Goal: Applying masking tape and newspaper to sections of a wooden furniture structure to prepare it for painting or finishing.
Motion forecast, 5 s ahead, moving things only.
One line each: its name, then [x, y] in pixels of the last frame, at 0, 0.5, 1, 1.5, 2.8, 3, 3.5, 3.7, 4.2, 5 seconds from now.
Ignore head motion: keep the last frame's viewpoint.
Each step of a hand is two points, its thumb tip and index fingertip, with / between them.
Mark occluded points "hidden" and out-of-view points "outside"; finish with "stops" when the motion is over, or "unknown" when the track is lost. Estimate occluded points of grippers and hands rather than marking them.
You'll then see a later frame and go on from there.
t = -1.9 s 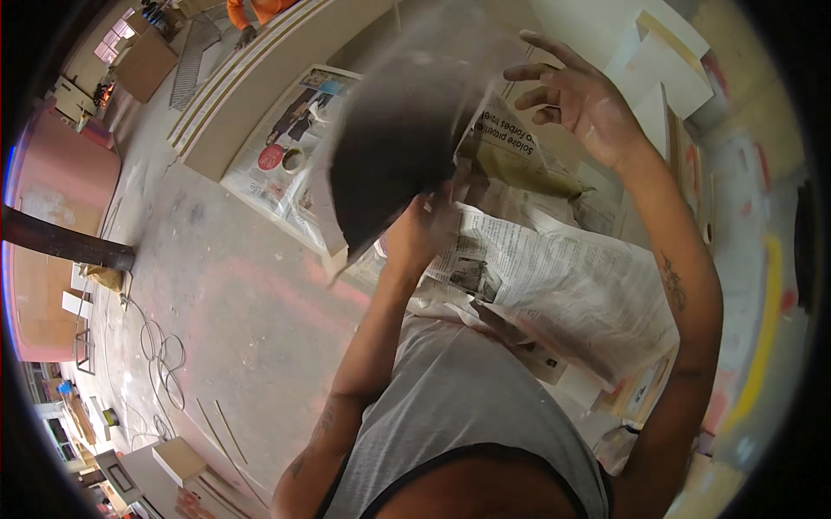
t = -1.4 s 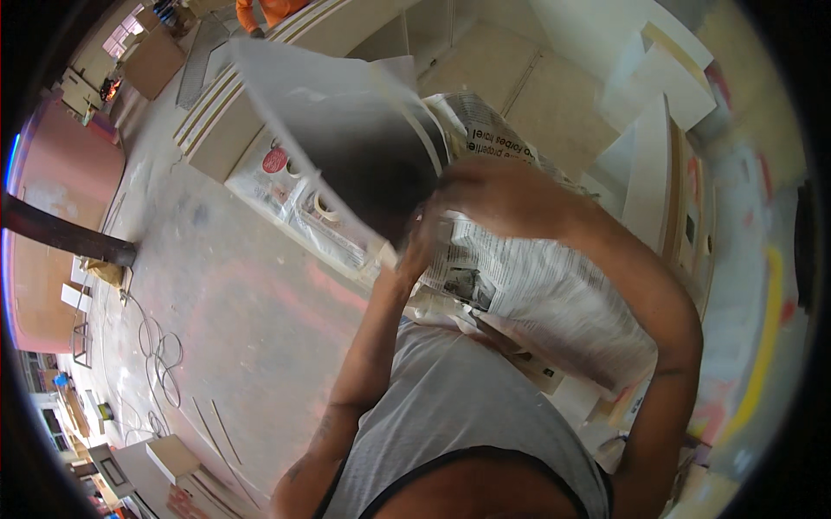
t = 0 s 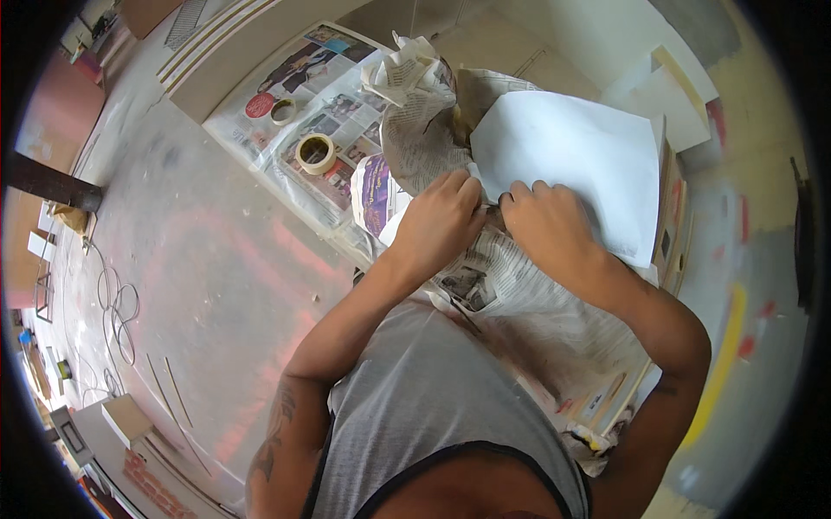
black-and-white paper sheet: [571, 169] [591, 188] [599, 188] [564, 167] [632, 195] [650, 201] [725, 201] [741, 217] [751, 311] [602, 508]
crumpled taped newspaper: [426, 123] [440, 135] [447, 137] [410, 126] [401, 121] [402, 121] [428, 103] [474, 107] [521, 211] [521, 211]
left hand: [483, 211]/[469, 202] [482, 238]/[475, 227] [462, 254]/[469, 242] [446, 236]/[451, 230] [411, 202]/[413, 196] [407, 196]/[410, 189] [417, 147]/[409, 143] [485, 147]/[472, 146] [696, 264]/[692, 190] outside
right hand: [521, 218]/[521, 212] [534, 249]/[534, 239] [534, 259]/[542, 255] [559, 217]/[582, 219] [692, 174]/[688, 184] [711, 175]/[699, 183] [769, 221]/[756, 214] [775, 248]/[769, 231] [748, 353]/[766, 319] [652, 486]/[660, 466]

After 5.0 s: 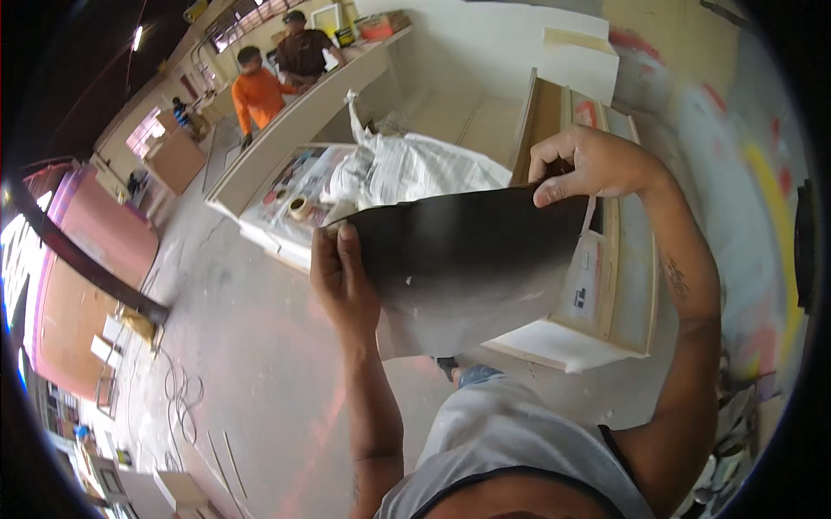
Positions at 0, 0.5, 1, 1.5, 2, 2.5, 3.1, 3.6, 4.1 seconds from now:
black-and-white paper sheet: [465, 266] [572, 348] [695, 347] [716, 344] [705, 270] [664, 244] [620, 224] [549, 256] [529, 265]
left hand: [338, 224]/[355, 228] [447, 356]/[446, 347] [642, 366]/[642, 360] [697, 345]/[691, 341] [679, 285]/[668, 293] [641, 270]/[630, 275] [609, 277]/[604, 276] [508, 292]/[504, 304] [473, 300]/[471, 313]
right hand: [536, 204]/[539, 189] [642, 255]/[631, 228] [735, 312]/[729, 305] [740, 312]/[742, 305] [721, 225]/[721, 227] [648, 175]/[651, 183] [594, 165]/[600, 171] [519, 196]/[524, 202] [508, 204]/[507, 209]

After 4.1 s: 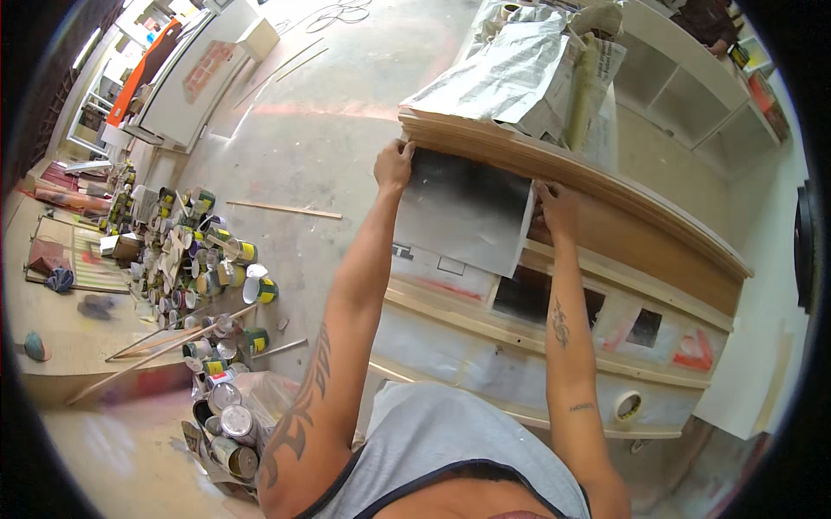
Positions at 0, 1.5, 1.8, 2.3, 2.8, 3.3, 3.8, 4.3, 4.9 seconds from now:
left hand: [412, 142]/[405, 147] [469, 175]/[425, 138] [476, 175]/[426, 136] [474, 174]/[423, 135] [462, 174]/[412, 136] [472, 175]/[444, 139] [472, 174]/[458, 144] [429, 158]/[423, 135] [425, 156]/[401, 138]
right hand: [538, 180]/[539, 189] [535, 171]/[539, 189] [551, 172]/[550, 185] [507, 196]/[511, 177] [507, 197]/[512, 172] [501, 192]/[512, 164] [502, 187]/[511, 160] [502, 187]/[511, 161] [503, 193]/[516, 166]

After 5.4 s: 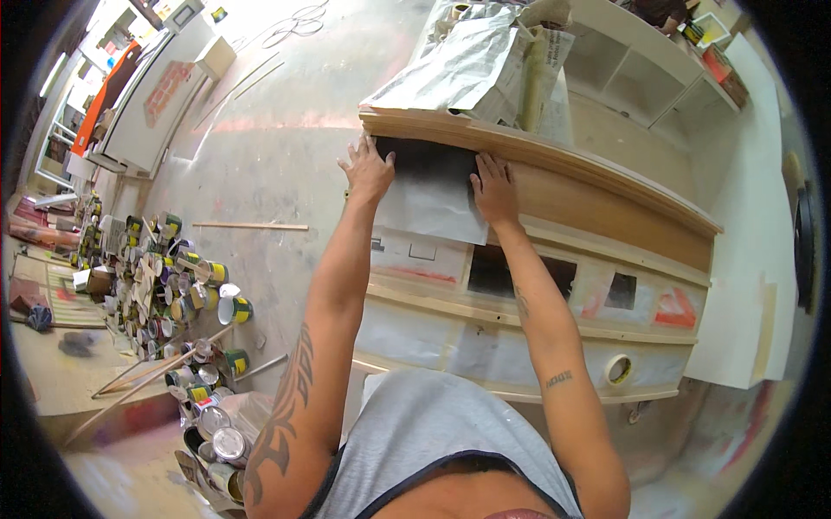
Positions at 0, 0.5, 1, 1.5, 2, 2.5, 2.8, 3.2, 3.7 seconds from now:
black-and-white paper sheet: [426, 189] [431, 187] [433, 190] [440, 203] stops
roll of masking tape: [618, 370] [618, 370] [618, 370] [619, 363] [614, 359] [555, 366] [532, 368] [531, 376] [517, 384]
right hand: [474, 175]/[481, 156] [499, 183]/[507, 161] [543, 239]/[545, 227] [600, 376]/[613, 366] [610, 375]/[608, 363] [570, 362]/[562, 345] [537, 373]/[529, 357] [557, 367]/[545, 365] [528, 381]/[519, 370]

